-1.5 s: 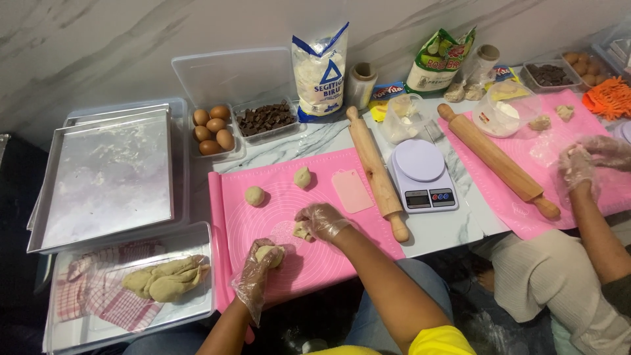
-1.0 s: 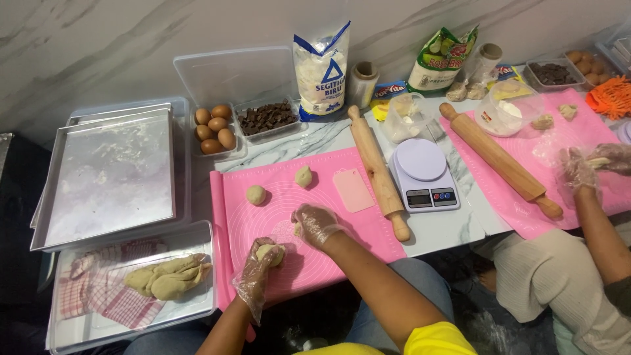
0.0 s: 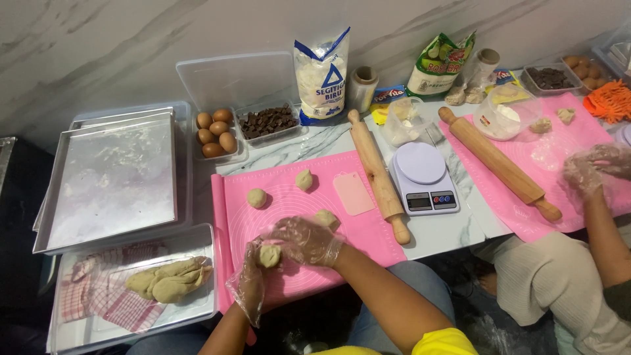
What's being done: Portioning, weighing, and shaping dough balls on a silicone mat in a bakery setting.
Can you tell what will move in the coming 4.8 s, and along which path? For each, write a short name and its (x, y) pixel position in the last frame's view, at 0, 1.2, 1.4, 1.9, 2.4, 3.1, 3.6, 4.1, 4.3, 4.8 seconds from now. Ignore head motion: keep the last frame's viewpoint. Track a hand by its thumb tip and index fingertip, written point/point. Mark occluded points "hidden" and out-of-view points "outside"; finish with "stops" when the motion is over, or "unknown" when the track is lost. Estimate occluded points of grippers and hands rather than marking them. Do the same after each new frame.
pale dough ball: (270, 255) (411, 181) (411, 163) (430, 171) (428, 179) (425, 169) (423, 178) hidden hidden hidden
left hand: (252, 244)/(277, 241) (242, 246)/(276, 234) (242, 245)/(276, 235) (242, 245)/(276, 235) (243, 246)/(276, 235) (244, 245)/(276, 236) (244, 246)/(276, 235) (266, 246)/(280, 235) (270, 247)/(290, 239) (266, 253)/(274, 241)
right hand: (283, 246)/(267, 237) (440, 149)/(418, 174) (426, 152)/(415, 146) (452, 152)/(440, 155) (467, 154)/(436, 171) (449, 148)/(431, 155) (459, 155)/(433, 177) (305, 210)/(300, 206) (275, 239)/(264, 235) (264, 252)/(261, 234)

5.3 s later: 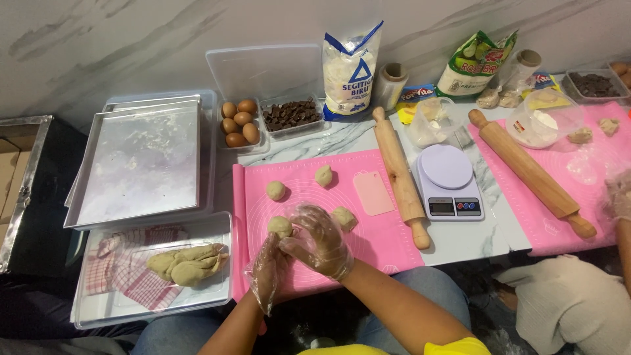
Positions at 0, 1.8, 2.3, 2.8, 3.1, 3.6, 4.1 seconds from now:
pale dough ball: (280, 228) (321, 206) (343, 204) (404, 191) (388, 171) (419, 160) (435, 175)
left hand: (276, 232)/(291, 229) (314, 279)/(321, 272) (334, 284)/(338, 285) (309, 256)/(309, 250) stops
right hand: (285, 243)/(291, 218) (321, 204)/(322, 187) (345, 189)/(329, 181) (440, 163)/(417, 188) (396, 163)/(394, 154) (442, 155)/(421, 153) (472, 155)/(448, 163)

